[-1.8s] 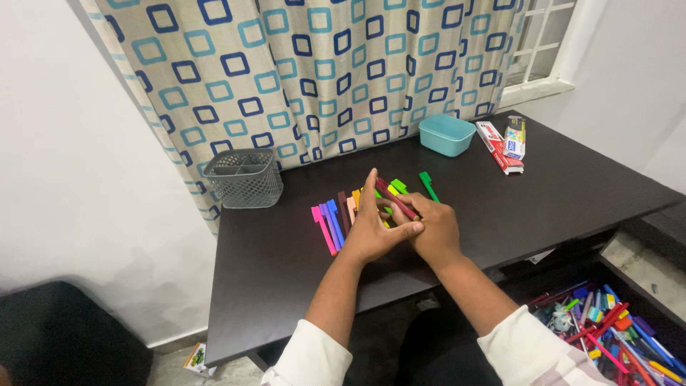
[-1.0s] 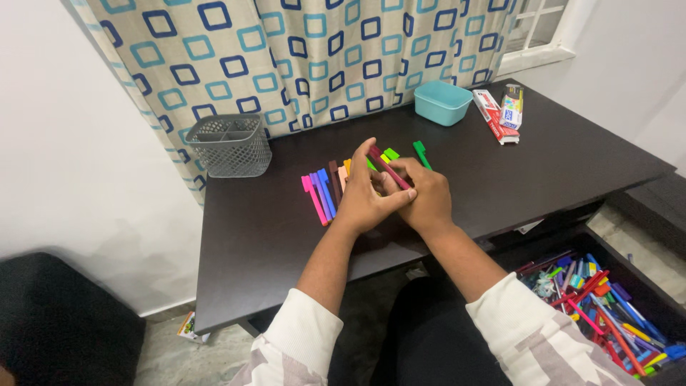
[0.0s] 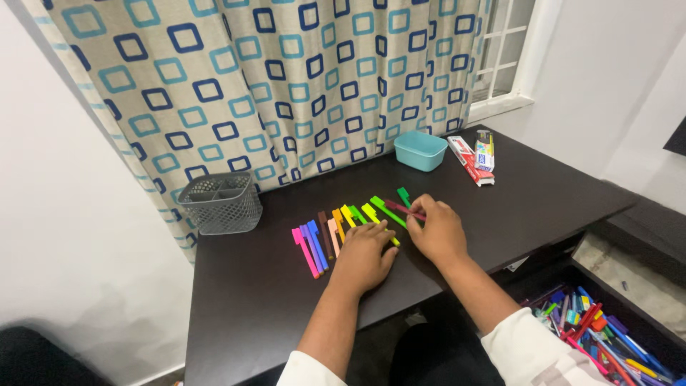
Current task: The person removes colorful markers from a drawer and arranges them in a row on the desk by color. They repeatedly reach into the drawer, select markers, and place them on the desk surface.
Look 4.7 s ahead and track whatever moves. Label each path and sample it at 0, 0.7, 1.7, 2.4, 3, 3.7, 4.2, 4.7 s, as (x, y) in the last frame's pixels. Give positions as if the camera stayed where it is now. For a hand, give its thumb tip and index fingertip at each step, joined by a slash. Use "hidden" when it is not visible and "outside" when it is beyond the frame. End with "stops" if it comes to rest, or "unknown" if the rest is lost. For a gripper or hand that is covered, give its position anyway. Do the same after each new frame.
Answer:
maroon marker: (404, 210) (393, 217) (406, 224) stops
pink marker: hidden hidden hidden (541, 374) (541, 374) (541, 374) (567, 332) (528, 366)
left hand: (395, 252)/(392, 234) (389, 248)/(388, 237) (382, 235)/(382, 219) (530, 351)/(536, 340) (509, 350)/(511, 334) (507, 354)/(510, 336) (511, 356)/(513, 337) (532, 376)/(531, 357)
right hand: (410, 217)/(416, 210) (403, 226)/(407, 225) (438, 258)/(449, 233) outside/(502, 384) (559, 372)/(542, 352) (549, 370)/(549, 360) (576, 341)/(581, 334) (535, 376)/(539, 359)

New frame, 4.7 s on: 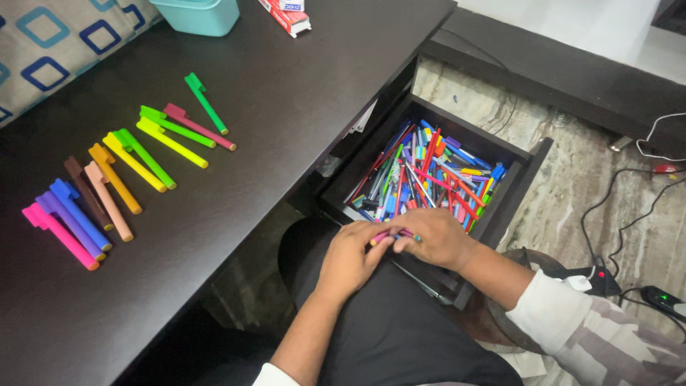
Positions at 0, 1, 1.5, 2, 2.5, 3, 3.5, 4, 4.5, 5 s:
pink marker: (386, 235) (364, 217) (364, 221) (364, 220) (362, 229) (140, 163) (95, 139) (113, 149) stops
pink marker cap: hidden hidden hidden (410, 224) (408, 204) (236, 110) (134, 117) (160, 116) stops
left hand: (390, 242)/(387, 224) (360, 227)/(366, 213) (359, 231)/(364, 215) (359, 233)/(363, 215) (356, 233)/(360, 230) (122, 181)/(129, 172) (51, 167)/(65, 151) (69, 172)/(87, 158) stops
right hand: (393, 241)/(394, 223) (405, 234)/(400, 224) (405, 238)/(398, 228) (402, 231)/(402, 225) (405, 208)/(403, 192) (232, 120)/(223, 91) (147, 133)/(123, 116) (159, 124)/(156, 107) (164, 112)/(157, 92) (172, 106)/(167, 108)

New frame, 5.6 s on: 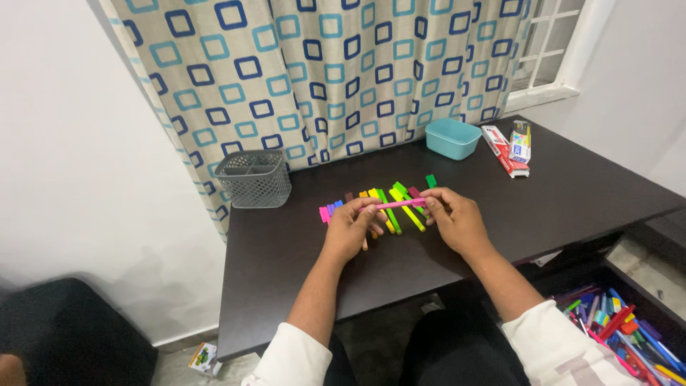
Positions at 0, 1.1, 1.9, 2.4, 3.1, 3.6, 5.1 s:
pink marker: (394, 204) (406, 223) (407, 218) (407, 218) (395, 218) (463, 180) (439, 200)
pink marker cap: (419, 200) (412, 193) (394, 212) (384, 210) (382, 212) (460, 164) (418, 194)
left hand: (372, 207)/(379, 203) (405, 267)/(409, 200) (391, 224)/(389, 196) (377, 214)/(382, 202) (377, 214)/(379, 199) (335, 196)/(326, 181) (343, 209)/(329, 198)
right hand: (428, 198)/(422, 194) (401, 256)/(420, 181) (416, 230)/(403, 194) (409, 226)/(411, 214) (405, 226)/(403, 216) (473, 193)/(458, 200) (455, 202)/(452, 195)

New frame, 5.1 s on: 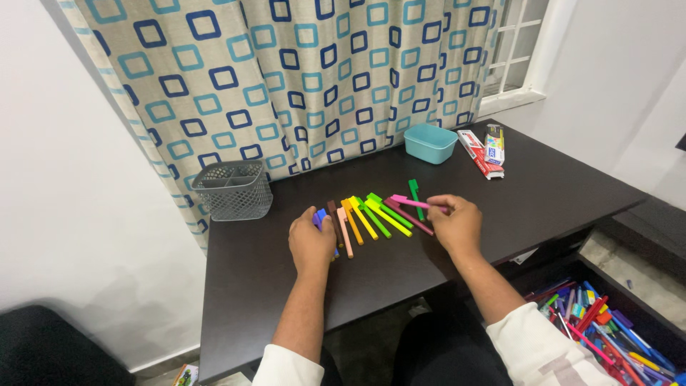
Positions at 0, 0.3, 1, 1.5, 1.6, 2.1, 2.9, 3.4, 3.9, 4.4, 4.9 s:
pink marker: (419, 204) (442, 186) (419, 197) (415, 199) (414, 196) (415, 194) (430, 209) stops
pink marker cap: (399, 198) (431, 178) (409, 185) (412, 193) (413, 193) (412, 192) (422, 194) stops
left hand: (326, 217)/(311, 207) (330, 219)/(315, 208) (332, 220)/(317, 208) (371, 238)/(355, 216) (372, 240)/(356, 219) (370, 241)/(356, 220) (370, 238)/(356, 219) (377, 237)/(369, 222) (440, 246)/(437, 230) (546, 343)/(539, 312) (549, 345)/(536, 319)
right hand: (435, 206)/(431, 198) (453, 195)/(451, 185) (419, 212)/(421, 203) (413, 221)/(407, 206) (411, 223)/(406, 210) (401, 226)/(401, 218) (432, 201)/(430, 192) (467, 260)/(470, 233) (573, 329)/(566, 308) (627, 348)/(619, 338) (622, 385)/(621, 349)

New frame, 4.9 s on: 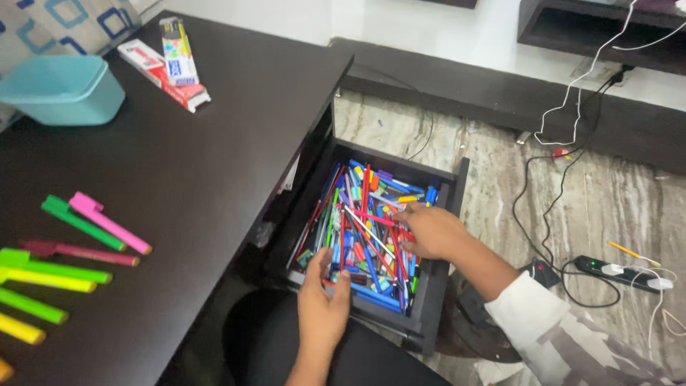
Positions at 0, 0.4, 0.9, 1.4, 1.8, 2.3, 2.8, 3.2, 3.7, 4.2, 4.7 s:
light pink cap: hidden hidden hidden hidden hidden hidden hidden (407, 256) (433, 207) (415, 203) (391, 206)
translucent grey pen: hidden hidden hidden hidden hidden hidden hidden (406, 280) (406, 230) (397, 238) (383, 231)
left hand: (346, 272)/(327, 249) (334, 271)/(318, 249) (336, 277)/(321, 257) (333, 278)/(320, 258) (333, 279)/(322, 258) (335, 279)/(322, 258) (334, 279)/(322, 259) (339, 279)/(328, 259) (335, 282)/(326, 264) (333, 283)/(326, 264) (329, 277)/(320, 258)
right hand: (408, 249)/(397, 217) (414, 241)/(397, 225) (414, 252)/(394, 233) (405, 253)/(385, 230) (409, 246)/(388, 234) (410, 257)/(399, 247) (408, 257)/(404, 244) (411, 268)/(402, 255) (431, 214)/(427, 210) (420, 207)/(417, 197) (390, 214)/(387, 206)

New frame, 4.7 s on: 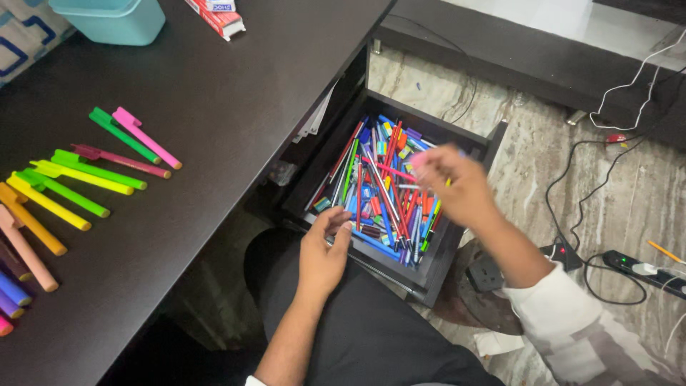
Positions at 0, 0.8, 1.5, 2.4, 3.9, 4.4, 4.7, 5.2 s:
light pink cap: (421, 162) (318, 213) (323, 212) stops
left hand: (348, 226)/(341, 208) (313, 217)/(314, 211) (319, 215)/(321, 209) (328, 220)/(330, 213) (320, 220)/(323, 211) stops
right hand: (419, 169)/(416, 161) (388, 252)/(375, 225) (383, 243)/(382, 242) (399, 227)/(392, 203) (366, 225)/(351, 210) (359, 217)/(366, 216) (376, 205)/(389, 177) (364, 216)/(369, 214)

